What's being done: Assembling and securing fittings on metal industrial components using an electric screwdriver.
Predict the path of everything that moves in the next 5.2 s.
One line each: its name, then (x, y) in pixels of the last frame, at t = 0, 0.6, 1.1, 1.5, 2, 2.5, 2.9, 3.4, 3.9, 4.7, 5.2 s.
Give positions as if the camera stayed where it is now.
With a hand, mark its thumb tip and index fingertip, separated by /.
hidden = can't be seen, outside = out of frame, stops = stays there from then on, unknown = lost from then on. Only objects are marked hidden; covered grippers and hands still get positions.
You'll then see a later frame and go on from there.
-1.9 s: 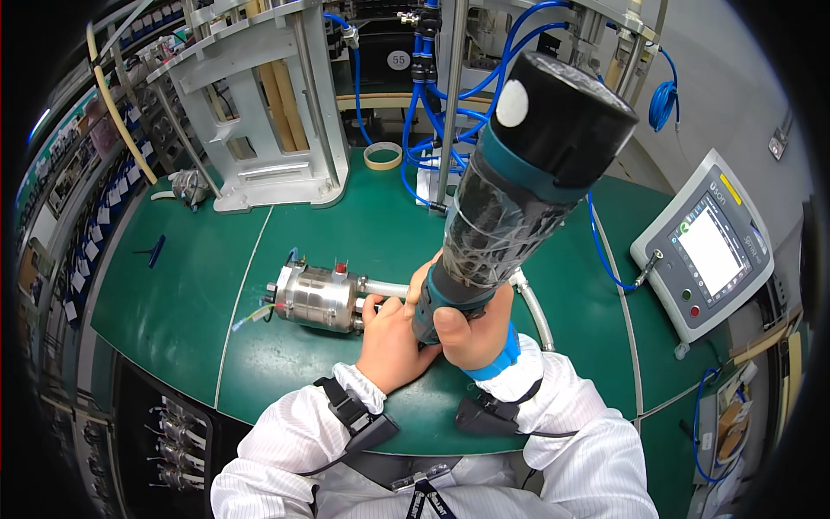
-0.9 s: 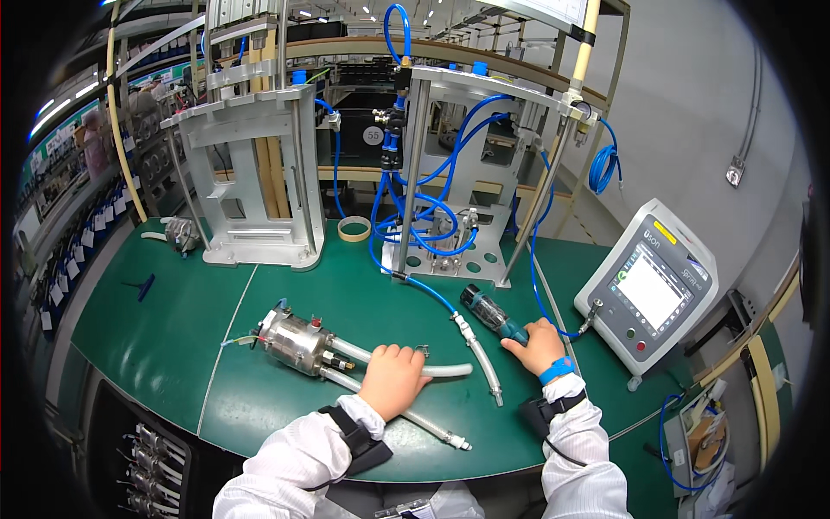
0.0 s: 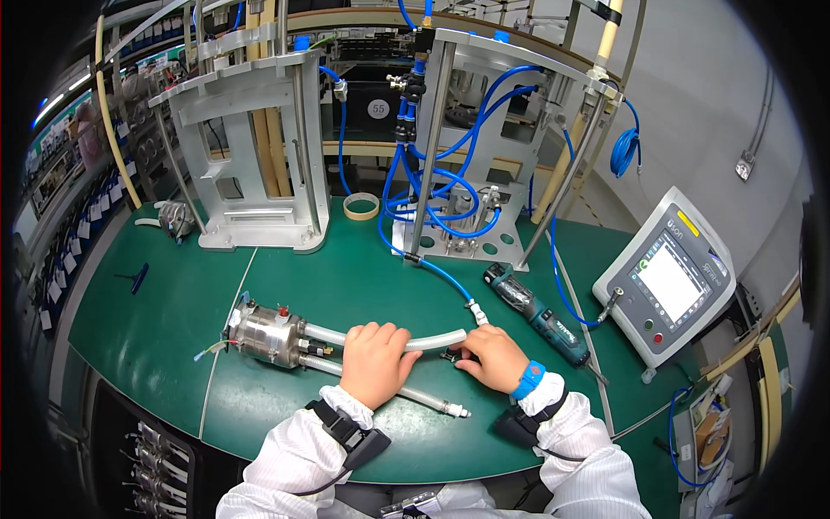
small metal hose clamp: (450, 356) (487, 337) (474, 354) (465, 357) (471, 354) (468, 364) (468, 365) (459, 366) (448, 374) (446, 378) (442, 378)
blue air hose with white coupling and clear end: (476, 311) (476, 311) (476, 311) (476, 311) (476, 311) (476, 311) (476, 311) (486, 316) (493, 333) (498, 323) (499, 321)
left hand: (416, 355)/(406, 343) (413, 351)/(414, 334) (431, 371)/(444, 346) (431, 371)/(446, 349) (433, 366)/(445, 345) (444, 372)/(448, 356) (446, 372)/(450, 355) (438, 373)/(443, 358) (427, 379)/(433, 365) (431, 386)/(434, 372) (428, 387)/(436, 369)
right hand: (459, 368)/(454, 350) (474, 351)/(475, 327) (465, 368)/(463, 343) (456, 373)/(456, 350) (460, 370)/(459, 346) (456, 378)/(454, 354) (457, 380)/(457, 355) (503, 366)/(494, 355) (486, 398)/(480, 381) (459, 384)/(464, 371) (457, 385)/(463, 370)

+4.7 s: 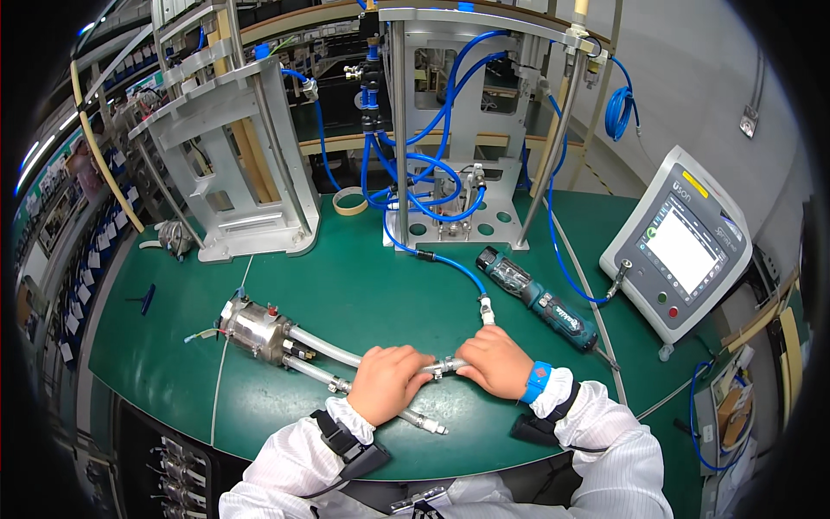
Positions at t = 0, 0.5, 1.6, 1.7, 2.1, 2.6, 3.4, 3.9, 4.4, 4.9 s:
teal and black electric screwdriver: (538, 298) (538, 298) (529, 297) (536, 290) (528, 251) (484, 265) (485, 259) (483, 265) (474, 277) (446, 275)
blue air hose with white coupling and clear end: (486, 310) (484, 309) (414, 279) stops
left hand: (429, 378)/(431, 364) (427, 379)/(433, 360) (434, 375)/(451, 357) (434, 374)/(451, 355) (435, 377)/(452, 356) (433, 377)/(443, 361) (431, 377)/(438, 366) (430, 376)/(434, 368) (424, 380)/(422, 370) (417, 380)/(411, 379)
right hand: (459, 375)/(464, 361) (458, 376)/(463, 360) (534, 326)/(555, 304) (533, 319)/(550, 300) (537, 299)/(491, 264) (473, 340)/(448, 282) (448, 327)/(450, 276) (446, 336)/(447, 287) (425, 360)/(429, 315) (417, 371)/(411, 308)

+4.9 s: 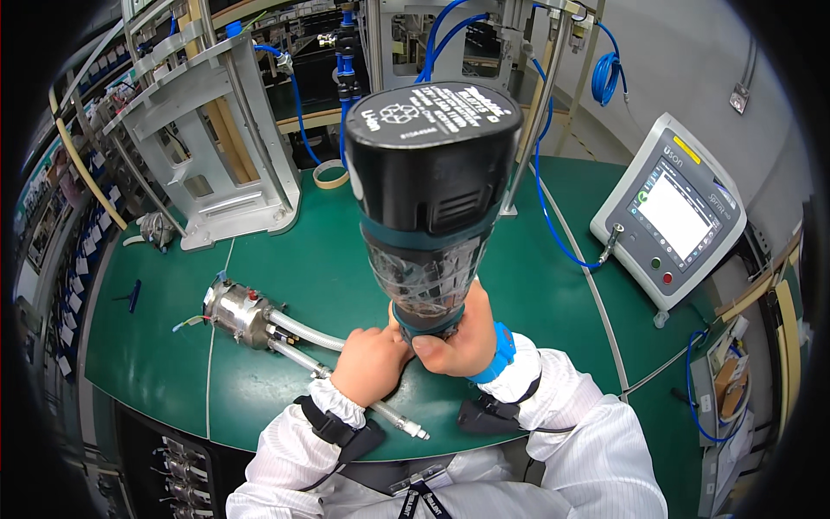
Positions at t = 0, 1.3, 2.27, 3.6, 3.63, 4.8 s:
teal and black electric screwdriver: (428, 240) (449, 238) (521, 247) (554, 270) stops
blue air hose with white coupling and clear end: (392, 244) (392, 244) (392, 244) (463, 289) stops
left hand: (408, 354)/(401, 354) (408, 357)/(403, 350) (418, 358)/(408, 345) (448, 358)/(435, 346) (451, 357)/(438, 344) (446, 361)/(448, 348)
right hand: (404, 345)/(394, 278) (406, 347)/(404, 273) (526, 286)/(539, 267) (476, 322)/(483, 296) (458, 327)/(463, 303) (436, 343)/(426, 332)

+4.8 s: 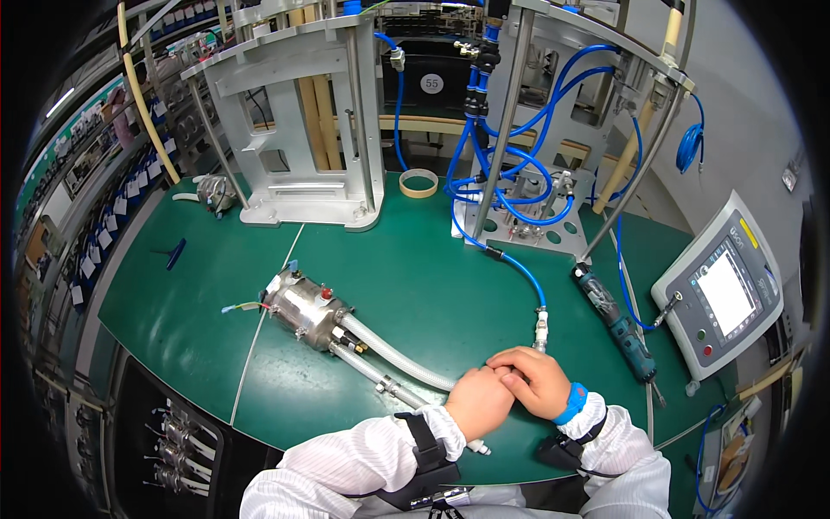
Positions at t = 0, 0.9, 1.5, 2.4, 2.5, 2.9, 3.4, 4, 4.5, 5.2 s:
left hand: (502, 394)/(507, 383) (508, 394)/(510, 379) (502, 400)/(497, 392) (493, 399)/(493, 383) (493, 399)/(493, 384) (493, 399)/(492, 382) (493, 400)/(494, 383) (485, 383)/(484, 378) (497, 384)/(490, 383) (502, 386)/(501, 382)
right hand: (503, 377)/(496, 365) (498, 375)/(493, 367) (492, 378)/(485, 366) stops

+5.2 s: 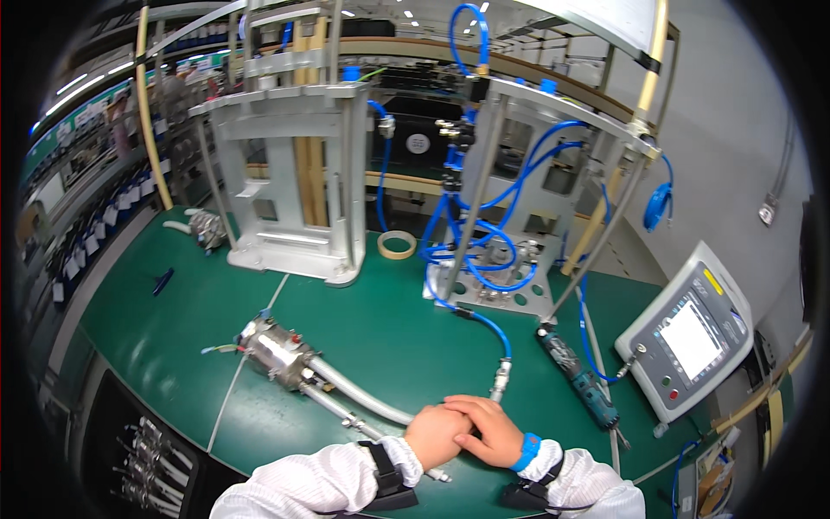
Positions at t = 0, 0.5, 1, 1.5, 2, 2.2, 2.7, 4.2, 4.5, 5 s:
left hand: (467, 433)/(466, 430) (466, 432)/(467, 431) (467, 432)/(466, 430) (468, 436)/(467, 431) (459, 431)/(451, 427) stops

